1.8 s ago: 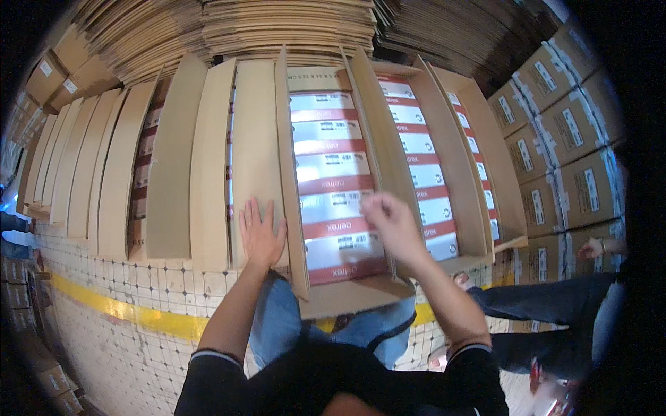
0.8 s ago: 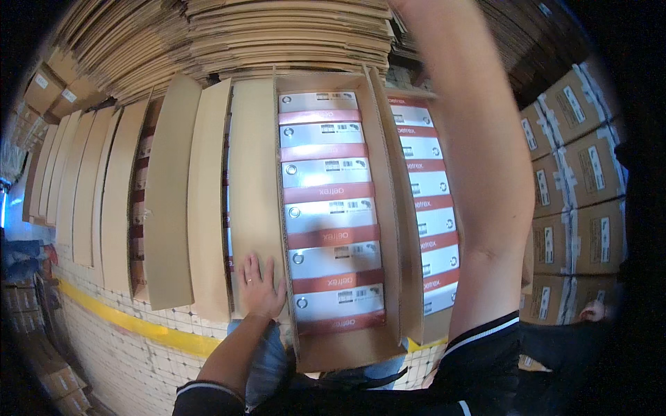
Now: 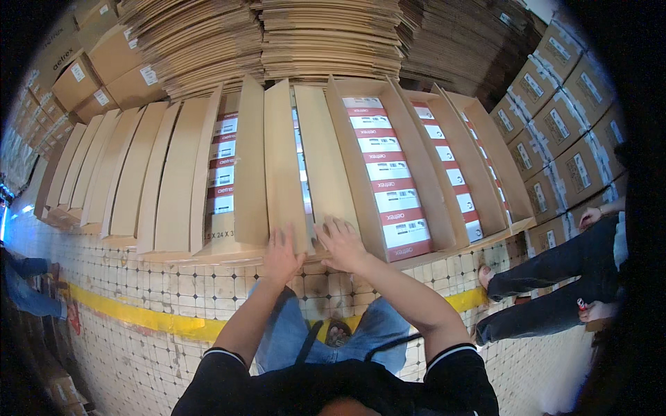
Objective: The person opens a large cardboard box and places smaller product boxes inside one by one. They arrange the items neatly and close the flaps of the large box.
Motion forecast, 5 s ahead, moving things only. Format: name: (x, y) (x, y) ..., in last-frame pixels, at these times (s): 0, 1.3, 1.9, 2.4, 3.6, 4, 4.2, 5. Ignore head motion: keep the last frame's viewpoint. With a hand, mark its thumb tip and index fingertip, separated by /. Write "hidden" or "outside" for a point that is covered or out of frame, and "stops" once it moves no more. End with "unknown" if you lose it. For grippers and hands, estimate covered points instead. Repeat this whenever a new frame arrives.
long cardboard carton of shoe boxes: (302, 166) (303, 177) (299, 180) (303, 177) (301, 182) stops
left hand: (299, 247)/(286, 223) (263, 192)/(246, 202) (293, 232)/(270, 226) (283, 209)/(275, 212) (271, 211)/(267, 209) (270, 211)/(268, 208) (271, 210)/(269, 206) (266, 210)/(263, 206)
right hand: (325, 251)/(321, 222) (356, 181)/(371, 183) (324, 235)/(338, 232) (295, 246)/(307, 217) (331, 234)/(336, 221) (368, 225)/(365, 216) (367, 225)/(365, 215) (363, 229)/(359, 213)

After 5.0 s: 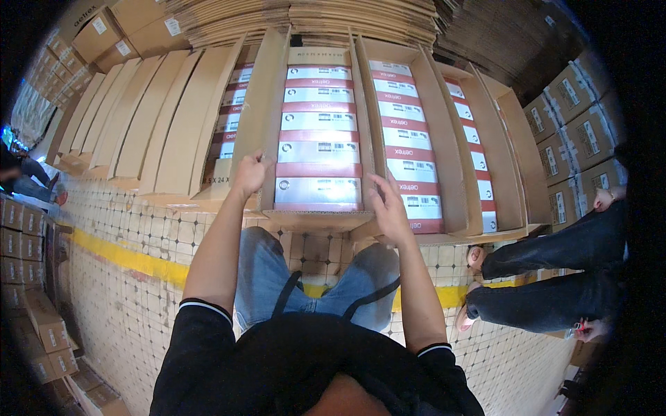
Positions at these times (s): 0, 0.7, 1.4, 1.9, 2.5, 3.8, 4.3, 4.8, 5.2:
long cardboard carton of shoe boxes: (318, 137) (319, 133) (320, 131) (335, 136) (321, 126) (328, 128) stops
long cardboard carton of shoe boxes: (230, 120) (230, 120) (230, 120) (230, 120) (230, 120) (237, 119) (231, 126) (235, 127) (229, 135)
left hand: (272, 159)/(270, 155) (273, 161)/(269, 154) (290, 137)/(277, 128) (295, 138)/(281, 129) (290, 136)/(277, 129) (227, 184)/(211, 158) (194, 178)/(194, 166) (190, 175)/(193, 168) (187, 174)/(191, 167)
right hand: (372, 192)/(370, 175) (369, 194)/(369, 178) (322, 56)/(317, 63) (350, 30)/(340, 37) outside (245, 197)/(244, 178) (265, 187)/(269, 178) (220, 173)/(234, 157) (227, 185)/(238, 171)

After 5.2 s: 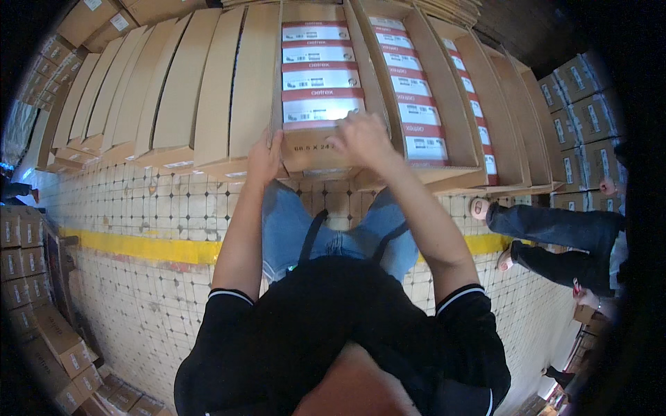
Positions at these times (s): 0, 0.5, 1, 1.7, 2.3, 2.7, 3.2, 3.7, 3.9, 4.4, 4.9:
long cardboard carton of shoe boxes: (321, 92) (321, 92) (321, 92) (322, 92) (324, 92) (326, 96) (326, 96) (328, 97) (329, 97) (331, 99) (333, 107)
left hand: (280, 132)/(272, 126) (281, 130)/(274, 128) (280, 130)/(272, 127) (279, 129)/(273, 126) (277, 150)/(277, 146) (293, 176)/(291, 155) (261, 139)/(254, 128) (252, 118)/(231, 111) (252, 121)/(231, 114) unknown
right hand: (337, 143)/(347, 128) (356, 135)/(368, 125) (357, 135)/(369, 127) (355, 134)/(368, 126) (363, 162)/(371, 152) (371, 186)/(375, 180) (372, 187)/(376, 180) (357, 189)/(375, 177) (364, 155)/(375, 156) (323, 14)/(319, 24) (336, 6)/(326, 14)

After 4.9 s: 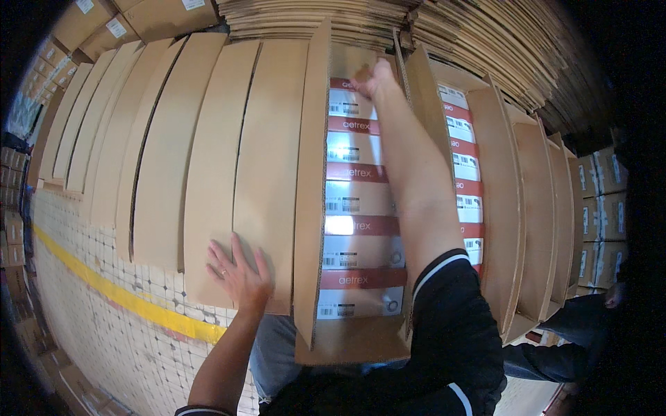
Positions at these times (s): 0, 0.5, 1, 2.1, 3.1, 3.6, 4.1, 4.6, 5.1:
left hand: (256, 253)/(230, 235) (260, 255)/(232, 238) (260, 256)/(232, 238) (261, 255)/(233, 238) (258, 248)/(230, 231) (263, 244)/(237, 225) (263, 244)/(252, 223) (233, 286)/(210, 247) (236, 293)/(213, 251)
right hand: (386, 56)/(369, 62) (387, 67)/(377, 76) (387, 75)/(377, 71) (398, 67)/(387, 65) (321, 350)/(314, 339) (291, 395)/(285, 374) (246, 318)/(249, 309) (238, 298)/(248, 260) (242, 297)/(249, 263)

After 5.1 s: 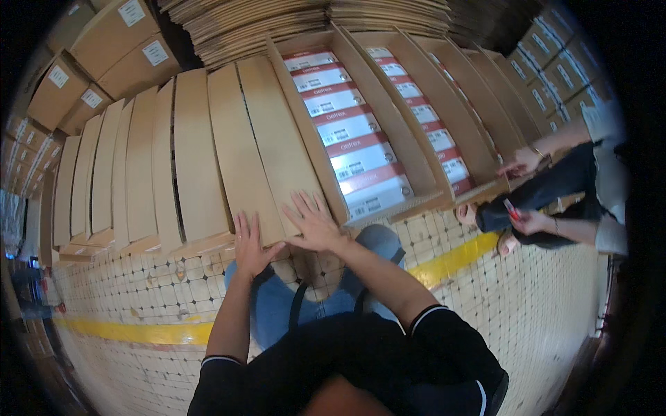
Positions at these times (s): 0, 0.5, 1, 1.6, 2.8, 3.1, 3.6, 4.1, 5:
long cardboard carton of shoe boxes: (258, 146) (260, 160) (256, 151) (258, 150) (262, 150) (257, 161) (257, 166) (259, 150) (265, 142)
left hand: (281, 245)/(253, 212) (257, 241)/(240, 224) (216, 192)/(215, 203) (206, 175)/(205, 190) (233, 201)/(233, 182) (213, 210)/(210, 192) (218, 205)/(214, 183) (216, 199)/(211, 178) (224, 200)/(204, 186)
right hand: (289, 239)/(286, 205) (315, 221)/(317, 196) (314, 149)/(325, 147) (307, 125)/(320, 126) (265, 203)/(277, 182) (291, 255)/(291, 234) (300, 277)/(299, 259) (322, 173)/(321, 159) (230, 84)/(232, 90)

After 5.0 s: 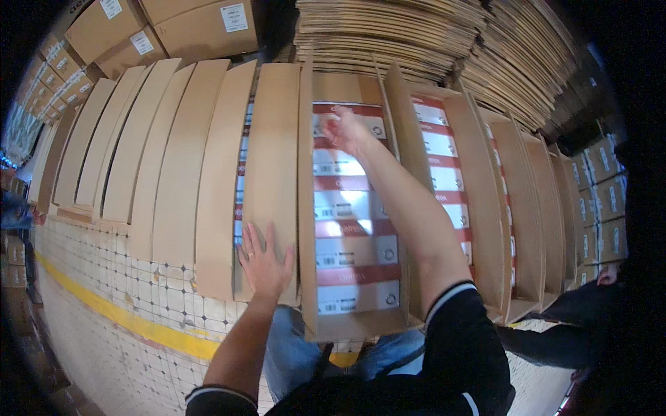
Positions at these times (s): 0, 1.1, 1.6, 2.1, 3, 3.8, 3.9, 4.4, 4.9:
long cardboard carton of shoe boxes: (242, 177) (242, 177) (261, 175) (268, 189) (252, 184) (256, 196) (257, 198) (260, 194) (257, 211)
left hand: (289, 249)/(267, 223) (295, 262)/(275, 238) (273, 275)/(269, 242) (213, 279)/(202, 254) (154, 229)/(158, 223) (210, 303)/(199, 276) (208, 295)/(192, 263) (195, 255)/(188, 228) (199, 257)/(188, 226)
right hand: (336, 106)/(331, 111) (356, 246)/(359, 239) (280, 282)/(288, 261) (287, 277)/(308, 260) (262, 225)/(297, 230) (251, 297)/(264, 279) (236, 292)/(244, 273) (220, 296)/(230, 284) (222, 351)/(229, 340)

